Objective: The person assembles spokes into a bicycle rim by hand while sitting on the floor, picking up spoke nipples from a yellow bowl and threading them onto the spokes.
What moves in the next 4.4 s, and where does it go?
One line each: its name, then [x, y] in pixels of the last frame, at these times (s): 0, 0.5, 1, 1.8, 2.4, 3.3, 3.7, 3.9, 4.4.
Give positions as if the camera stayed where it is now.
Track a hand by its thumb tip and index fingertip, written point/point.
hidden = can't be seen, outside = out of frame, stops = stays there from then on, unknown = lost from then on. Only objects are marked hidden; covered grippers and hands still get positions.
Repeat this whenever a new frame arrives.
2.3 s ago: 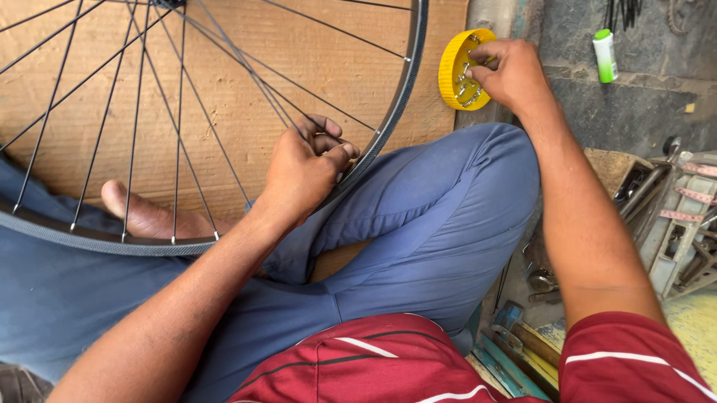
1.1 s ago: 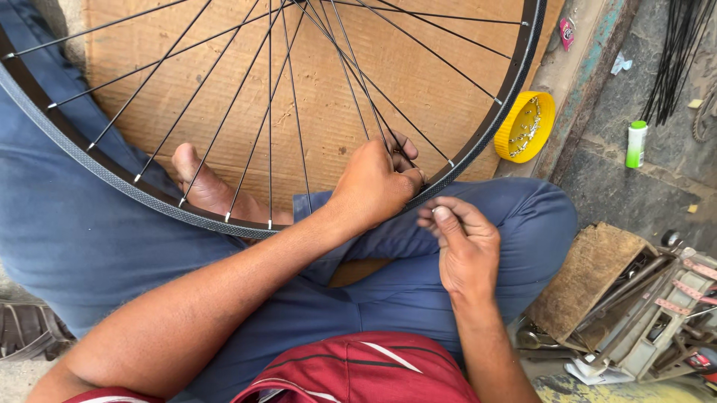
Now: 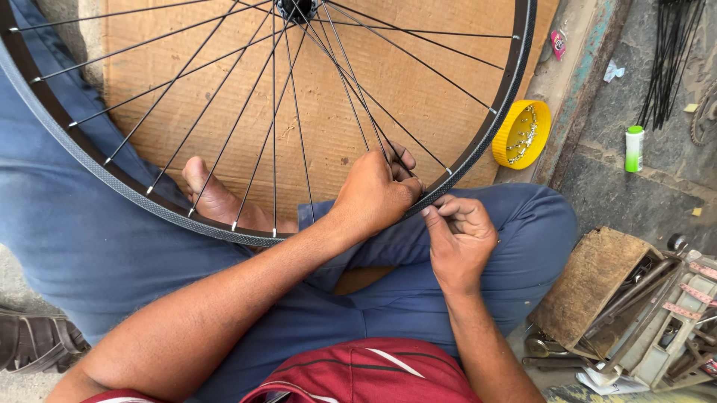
black spoked bicycle wheel: [286, 45] [296, 38] [295, 19] outside outside outside [298, 18] [306, 29] [315, 28]
left hand: [414, 185]/[406, 168] [413, 186]/[405, 171] [429, 183]/[410, 168] [412, 161]/[393, 146] [414, 159]/[393, 141] [364, 194]/[362, 177] [400, 180]/[388, 163] [411, 185]/[399, 163] [416, 181]/[405, 164]
right hand: [428, 207]/[443, 209] [430, 205]/[442, 206] [424, 198]/[432, 194] [484, 105]/[496, 98] [482, 102]/[478, 94] [396, 204]/[395, 209] [406, 223]/[402, 216] [410, 212]/[420, 203] [411, 213]/[427, 210]

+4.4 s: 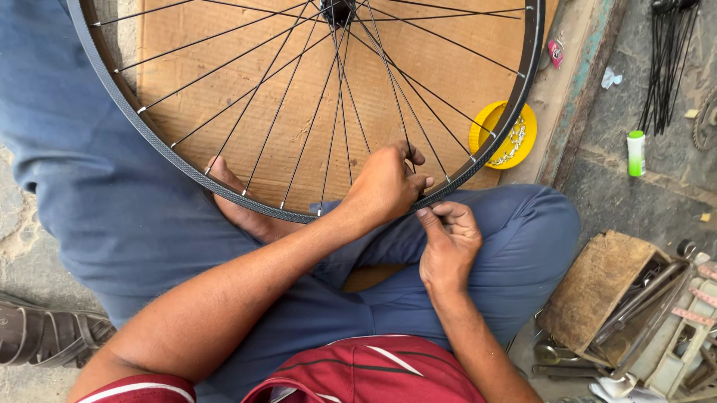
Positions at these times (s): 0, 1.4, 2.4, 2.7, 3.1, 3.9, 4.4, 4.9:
black spoked bicycle wheel: [330, 39] [323, 26] [315, 19] [315, 23] [302, 32] [303, 27] [310, 26] [316, 23]
left hand: [427, 179]/[416, 164] [412, 209]/[408, 191] [411, 194]/[391, 194] [414, 190]/[390, 194] [387, 204]/[373, 204] [368, 86]/[369, 93] [381, 95]/[384, 100] [381, 95]/[385, 98]
right hand: [422, 211]/[438, 207] [412, 209]/[414, 200] [407, 209]/[408, 206] [485, 165]/[497, 132] [465, 158]/[460, 129] [388, 66]/[416, 15] [380, 23]/[388, 26] outside

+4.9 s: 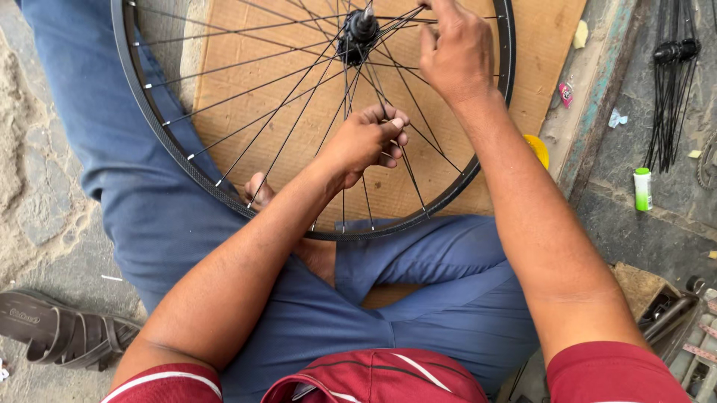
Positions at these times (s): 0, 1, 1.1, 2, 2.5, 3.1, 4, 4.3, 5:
black spoked bicycle wheel: [350, 56] [341, 53] [340, 52] [361, 91] [336, 105] [335, 110] [347, 101] [345, 82] [348, 61]
left hand: [401, 121]/[405, 123] [397, 121]/[401, 124] [396, 121]/[400, 125] [443, 182]/[446, 179] [453, 188]/[450, 191] [453, 193]/[445, 180] [450, 201]/[436, 187] [448, 198]/[427, 187] [448, 200]/[424, 185]
right hand: [427, 26]/[424, 2] [410, 16]/[409, 4] [416, 10]/[415, 4] [549, 171]/[554, 163] [506, 187]/[508, 181] [466, 218]/[475, 212] [465, 217]/[478, 213] [520, 184]/[527, 171] [510, 168]/[512, 163]

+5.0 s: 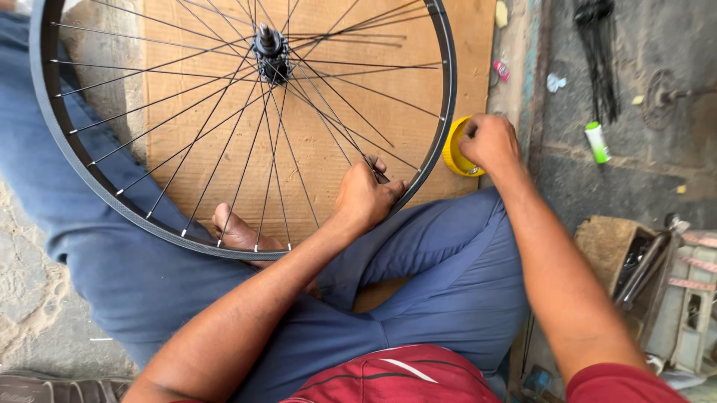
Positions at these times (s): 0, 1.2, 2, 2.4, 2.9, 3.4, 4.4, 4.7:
black spoked bicycle wheel: [269, 72] [268, 73] [278, 78] [281, 82] [284, 91] [284, 82] [278, 77] [277, 75]
left hand: [403, 187]/[378, 177] [400, 178]/[379, 166] [387, 184]/[365, 191] [393, 179]/[383, 169] [394, 180]/[383, 168] [385, 204]/[373, 194] [391, 199]/[379, 190] [389, 201]/[376, 198]
right hand: [465, 139]/[467, 134] [420, 194]/[413, 190] [443, 172]/[429, 164] [422, 206]/[419, 198] [402, 210]/[411, 206] [398, 205]/[400, 199] [391, 207]/[391, 201] [397, 211]/[396, 208]

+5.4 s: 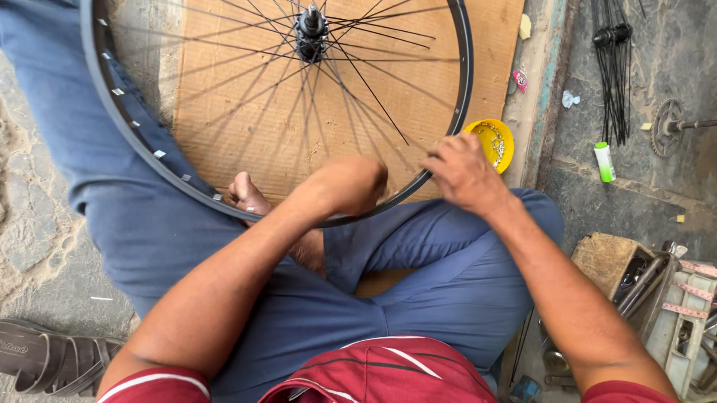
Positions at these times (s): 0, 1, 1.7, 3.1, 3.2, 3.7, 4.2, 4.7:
black spoked bicycle wheel: [306, 54] [299, 45] [291, 50] [289, 62] [290, 59] [290, 63] [295, 51] [292, 53]
left hand: [376, 191]/[371, 189] [345, 98]/[346, 96] [385, 125]/[385, 125] [416, 153]/[410, 146] [417, 152]/[411, 145] [423, 156]/[408, 146] [420, 159]/[399, 146] [418, 158]/[399, 145]
right hand: [435, 173]/[423, 161] [338, 72]/[338, 65] [483, 144]/[481, 138] [437, 176]/[450, 169] [438, 174]/[451, 166] [434, 175]/[454, 161] [494, 139]/[503, 117] [492, 120]/[490, 117]

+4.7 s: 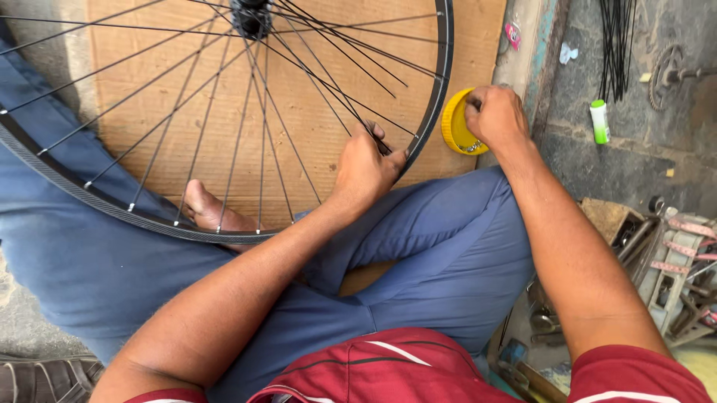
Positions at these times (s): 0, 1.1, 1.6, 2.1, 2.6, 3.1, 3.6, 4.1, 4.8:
black spoked bicycle wheel: [247, 43] [246, 47] [246, 50] [245, 47] [243, 31] [262, 43] [264, 48] [266, 52] [261, 57]
small silver spoke nipple: hidden [460, 120] [455, 122] hidden hidden hidden [408, 192] [409, 187] [401, 183]
left hand: [396, 150]/[375, 137] [398, 154]/[376, 139] [396, 154]/[377, 140] [399, 156]/[372, 137] [364, 163]/[348, 168] [393, 144]/[379, 140] [397, 149]/[382, 141] stops
right hand: [471, 102]/[468, 98] [467, 123]/[459, 111] [463, 116]/[457, 107] [449, 127]/[439, 122] [418, 151]/[411, 159] [410, 211]/[397, 204] [411, 195]/[410, 186] [414, 189]/[412, 180] [401, 185]/[408, 182]

